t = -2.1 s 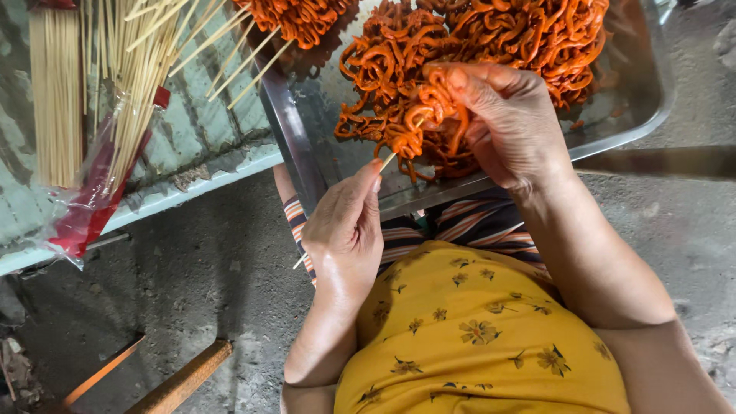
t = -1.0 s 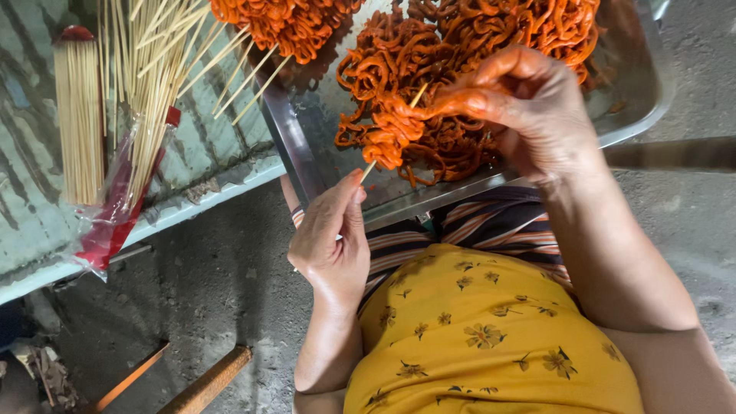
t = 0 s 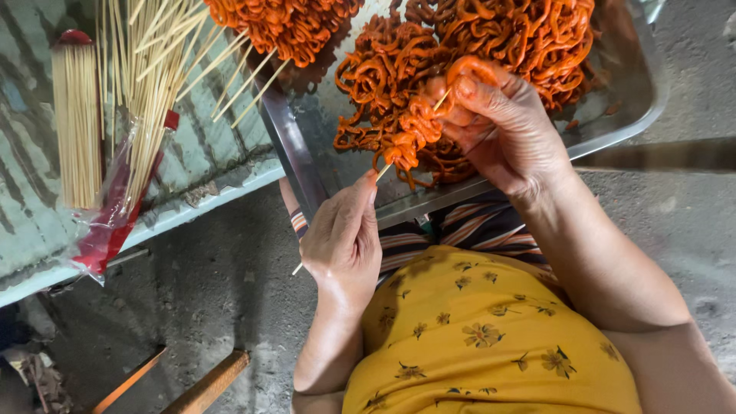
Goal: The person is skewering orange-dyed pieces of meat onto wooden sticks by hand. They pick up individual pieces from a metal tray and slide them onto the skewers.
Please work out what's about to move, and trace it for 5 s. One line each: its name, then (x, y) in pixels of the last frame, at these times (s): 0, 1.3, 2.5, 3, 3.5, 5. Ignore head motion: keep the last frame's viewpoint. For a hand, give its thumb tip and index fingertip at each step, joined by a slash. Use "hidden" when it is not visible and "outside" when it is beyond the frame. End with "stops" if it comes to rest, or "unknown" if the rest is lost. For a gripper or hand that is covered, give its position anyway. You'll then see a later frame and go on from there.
wooden skewer: (383, 171) (379, 168) (389, 170) (377, 166) (381, 166) (398, 151)
long orange meat strand: (416, 127) (413, 126) (423, 123) (411, 118) (414, 122) (438, 97)
left hand: (371, 188)/(365, 174) (366, 186)/(362, 170) (381, 192)/(375, 177) (372, 184)/(365, 170) (373, 183)/(365, 171) (381, 177)/(377, 161)
right hand: (472, 86)/(463, 75) (481, 84)/(466, 78) (462, 93)/(447, 78) (467, 87)/(443, 71) (462, 89)/(453, 72) (429, 116)/(428, 88)

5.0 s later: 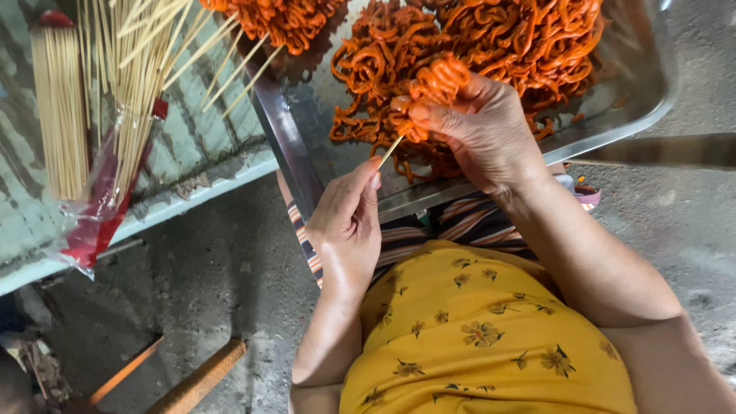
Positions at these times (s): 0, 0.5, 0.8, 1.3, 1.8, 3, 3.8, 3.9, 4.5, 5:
wooden skewer: (391, 149) (390, 159) (391, 160) (391, 154) (388, 161) (382, 159) (369, 159) (370, 160) (385, 161) (385, 163)
long orange meat strand: (432, 94) (437, 96) (433, 105) (423, 115) (409, 131) (405, 131) (386, 125) (388, 125) (407, 127) (411, 129)
right hand: (423, 114)/(423, 85) (480, 82)/(450, 56) (460, 77)/(439, 64) (448, 84)/(431, 71) (431, 106)/(410, 96) (425, 137)/(414, 143) (414, 149)/(400, 138) (408, 151)/(392, 139) (427, 139)/(421, 156) (413, 142)/(409, 116)

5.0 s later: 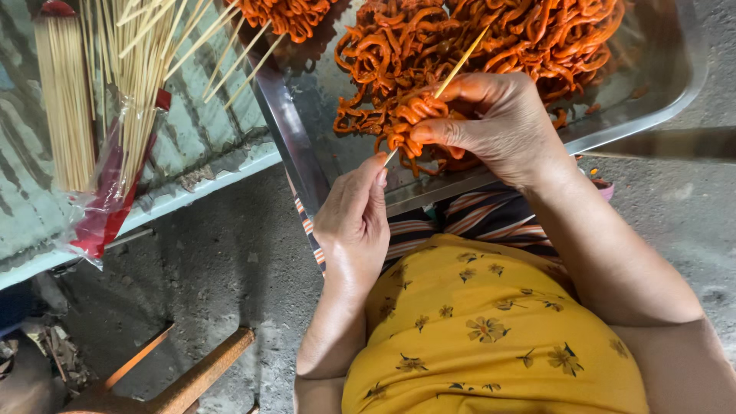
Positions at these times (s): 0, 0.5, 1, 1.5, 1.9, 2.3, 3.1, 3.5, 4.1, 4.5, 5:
wooden skewer: (390, 156) (379, 155) (373, 166) (377, 171) (377, 173) (377, 177) (376, 176) (373, 178) (371, 184) (367, 184) (362, 183)
long orange meat strand: (416, 121) (404, 122) (396, 135) (401, 143) (402, 146) (401, 147) (400, 146) (398, 148) (398, 157) (394, 156) (385, 154)
short orange meat strand: hidden (445, 103) (469, 95) (472, 74) (472, 78) (458, 68) (459, 54) (455, 57) (462, 79) (455, 78) (442, 73)
left hand: (380, 172)/(377, 158) (371, 170)/(367, 157) (366, 181)/(362, 167) (368, 183)/(362, 171) (366, 192)/(362, 176) (368, 190)/(363, 177) (369, 189)/(363, 177) (366, 190)/(361, 178) (363, 196)/(358, 183) (360, 195)/(356, 183) (355, 196)/(350, 183)
right hand: (419, 134)/(415, 107) (459, 95)/(443, 65) (479, 70)/(471, 55) (492, 53)/(479, 37) (487, 68)/(476, 50) (483, 62)/(472, 47) (494, 56)/(474, 43) (491, 62)/(478, 46) (507, 39)/(461, 18) (482, 60)/(471, 41) (474, 72)/(470, 51)

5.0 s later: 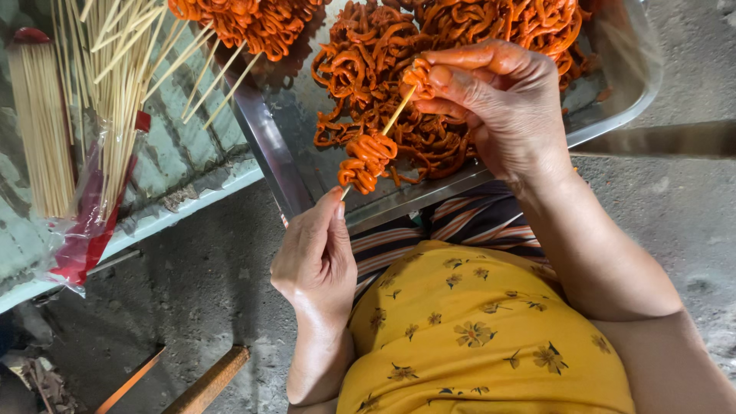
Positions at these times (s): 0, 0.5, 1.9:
wooden skewer: (345, 191) (346, 189) (364, 168)
long orange meat strand: (367, 161) (370, 160) (379, 138)
short orange meat strand: (417, 78) (419, 84) (408, 101)
left hand: (340, 204)/(333, 192) (339, 200)/(334, 189) (353, 187)/(347, 174)
right hand: (448, 76)/(443, 56) (450, 75)/(441, 63) (396, 133)/(389, 97)

